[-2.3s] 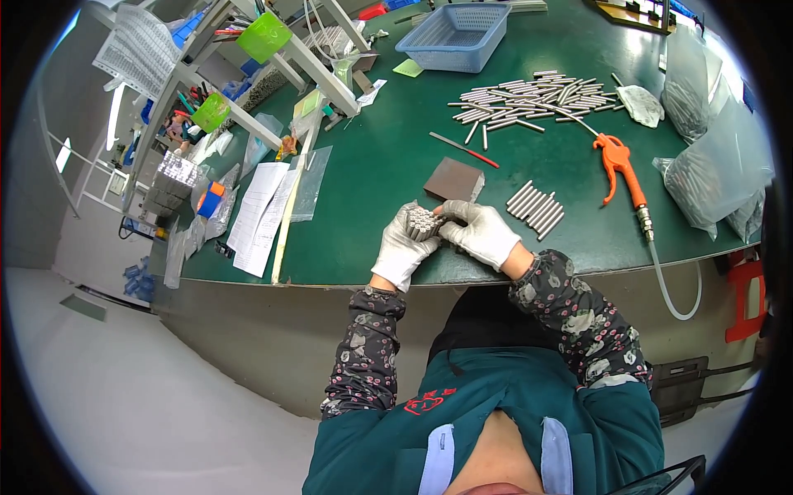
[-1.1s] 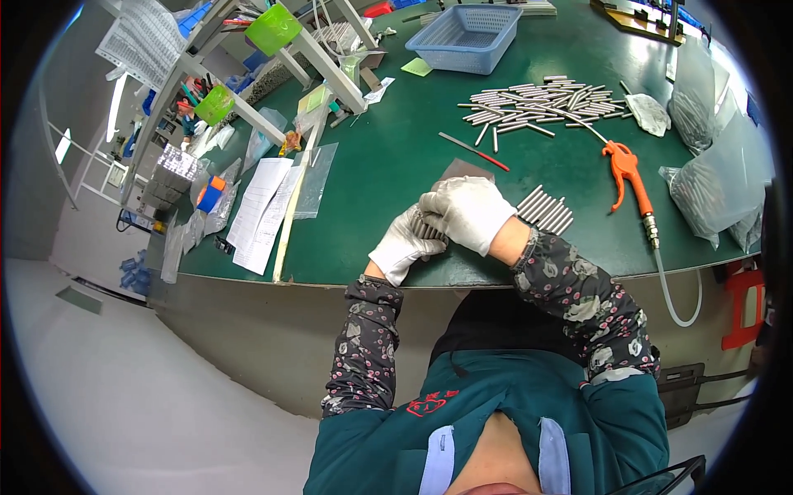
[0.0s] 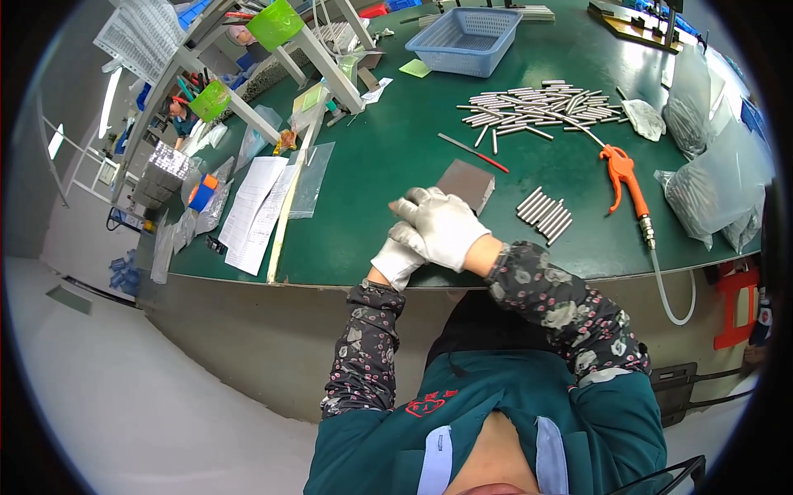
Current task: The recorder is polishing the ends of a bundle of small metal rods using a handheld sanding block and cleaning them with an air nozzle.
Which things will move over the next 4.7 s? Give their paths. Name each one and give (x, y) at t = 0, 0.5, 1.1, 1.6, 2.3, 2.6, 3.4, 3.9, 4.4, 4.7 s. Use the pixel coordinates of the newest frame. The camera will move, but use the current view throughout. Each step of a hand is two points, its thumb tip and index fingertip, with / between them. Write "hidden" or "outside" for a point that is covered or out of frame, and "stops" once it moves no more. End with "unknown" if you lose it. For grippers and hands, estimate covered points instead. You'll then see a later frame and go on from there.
bundle of metal rods: hidden (435, 233) (426, 227) (430, 225) (423, 234) (461, 271) (524, 334) (525, 331) (527, 325) (539, 341)
left hand: (453, 240)/(448, 210) (452, 250)/(444, 216) (444, 243)/(432, 213) (452, 242)/(437, 208) (446, 250)/(432, 203) (403, 230)/(390, 206) (383, 222)/(375, 205) unknown
right hand: (407, 219)/(414, 204) (411, 192)/(421, 207) (428, 205)/(421, 208) (445, 188)/(441, 184) (418, 223)/(423, 216) (435, 223)/(442, 221) (524, 315)/(524, 323) (526, 315)/(525, 325) (526, 312)/(526, 317) (535, 304)/(534, 320)

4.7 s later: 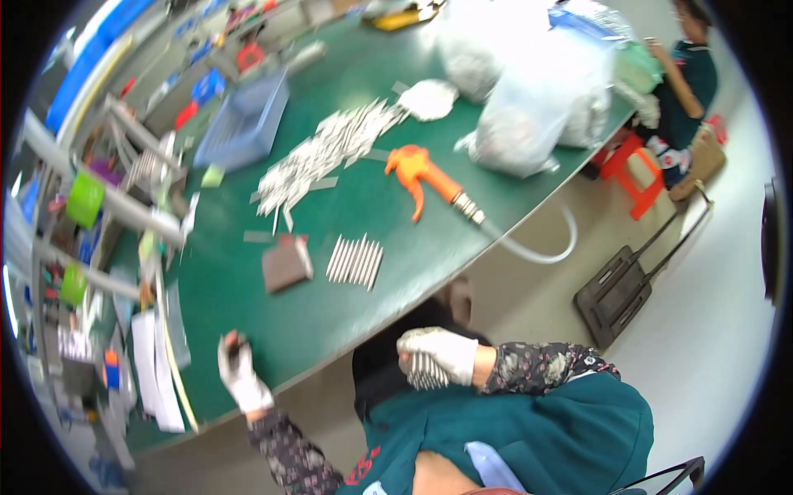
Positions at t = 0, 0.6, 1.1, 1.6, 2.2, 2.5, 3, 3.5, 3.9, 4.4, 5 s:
bundle of metal rods: (425, 369) (546, 48) hidden hidden hidden hidden hidden hidden hidden hidden hidden
clear plastic bag of rods: (525, 121) (525, 121) (525, 121) (525, 121) (520, 115) (498, 109) (415, 23) (433, 42) stops
orange air blow gun: (419, 171) (419, 171) (419, 171) (419, 171) (419, 171) (419, 171) (419, 171) (419, 171) (419, 171) (419, 171) (446, 131)
left hand: (243, 347)/(232, 336) (250, 355)/(237, 340) (247, 357)/(239, 347) (246, 358)/(238, 348) (253, 355)/(240, 343) (261, 362)/(245, 344) (263, 375)/(255, 364) (262, 377)/(250, 364) (256, 359)/(238, 341) (251, 364)/(228, 347) (262, 361)/(240, 343)
right hand: (398, 341)/(406, 356) (534, 13)/(537, 19) (528, 92)/(531, 89) (584, 108)/(567, 63) (535, 102)/(537, 106) (504, 55)/(508, 62) outside (433, 9)/(452, 2) (532, 301)/(536, 284) (516, 339)/(510, 346) (470, 157)/(481, 151)

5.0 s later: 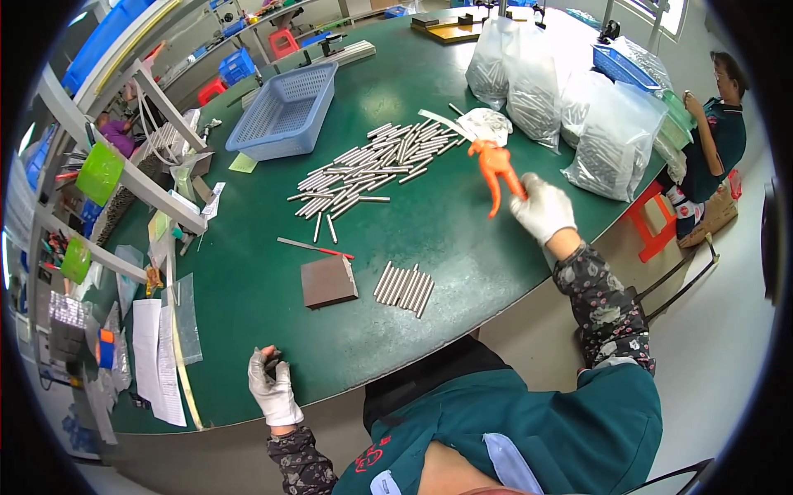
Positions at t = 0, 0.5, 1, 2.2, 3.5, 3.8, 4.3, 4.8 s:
orange air blow gun: (498, 166) (522, 148) stops
small set of metal rods: (404, 288) (404, 288) (404, 288) (411, 277) (334, 153) (283, 103) (284, 112) (285, 124)
left hand: (280, 367)/(260, 347) (287, 339)/(268, 306) (315, 319)/(306, 278) (408, 291)/(388, 258) (338, 177)/(339, 158) (283, 120)/(277, 114) (288, 129)/(288, 118) (334, 317)/(327, 256)
right hand: (517, 195)/(526, 190) (535, 164)/(553, 151) (429, 286)/(389, 278) (467, 268)/(463, 262) (469, 285)/(468, 278) (473, 295)/(470, 283) (478, 294)/(476, 284) (477, 270)/(475, 266)

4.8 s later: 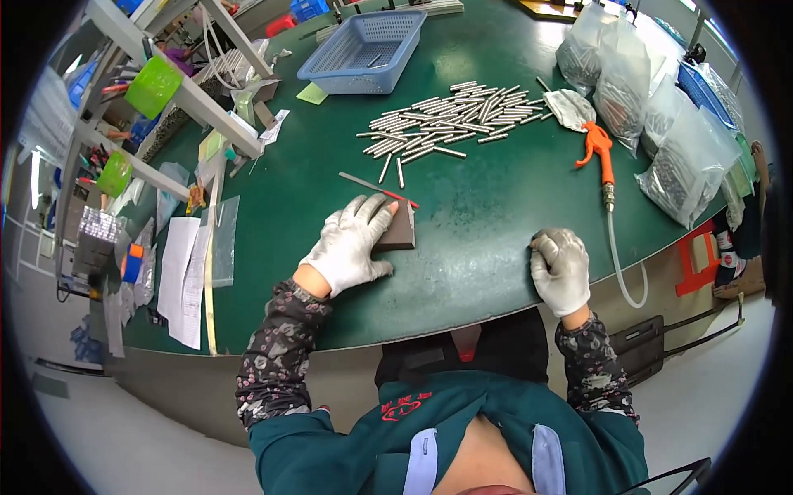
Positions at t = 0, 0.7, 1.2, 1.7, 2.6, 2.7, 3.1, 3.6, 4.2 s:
brown sanding block: (396, 226) (374, 224) (291, 191) (283, 197) stops
thin file with red handle: (378, 189) (394, 203) (293, 174) (285, 177) stops
handful of loose metal rods: hidden hidden (411, 136) (426, 134) (452, 229) (454, 232) (468, 255) (472, 262) (486, 261)
left hand: (385, 267)/(393, 202) (363, 254)/(372, 197) (296, 219)/(279, 180) (401, 160)/(376, 121) (448, 267)/(441, 218) (448, 270)/(442, 221) (458, 289)/(455, 242) (457, 289)/(458, 249) (476, 277)/(472, 244)
right hand: (540, 253)/(539, 249) (542, 249)/(541, 247) (543, 257)/(542, 251) (450, 170)/(456, 117) (471, 263)/(456, 231) (474, 265)/(459, 233) (496, 280)/(495, 244) (499, 278)/(497, 260) (506, 280)/(508, 268)

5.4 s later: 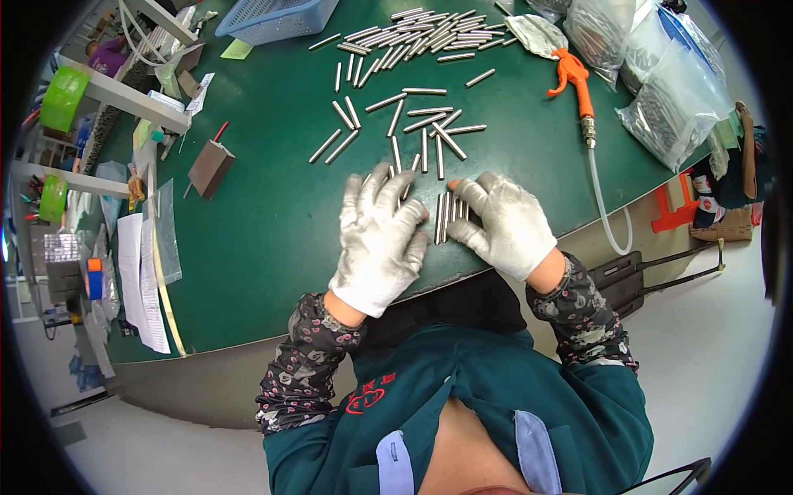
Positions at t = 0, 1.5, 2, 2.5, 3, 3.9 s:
handful of loose metal rods: (446, 213) (442, 234) (420, 225) (419, 233) (417, 233) (389, 229)
left hand: (417, 233)/(415, 210) (418, 241)/(403, 231) (379, 213)/(363, 190) (399, 246)/(385, 240) (383, 240)/(375, 217) (365, 229)/(351, 226)
right hand: (455, 232)/(459, 180) (459, 254)/(451, 213) (434, 266)/(423, 227) (431, 264)/(420, 224) (430, 264)/(419, 229) (410, 226)/(405, 216)

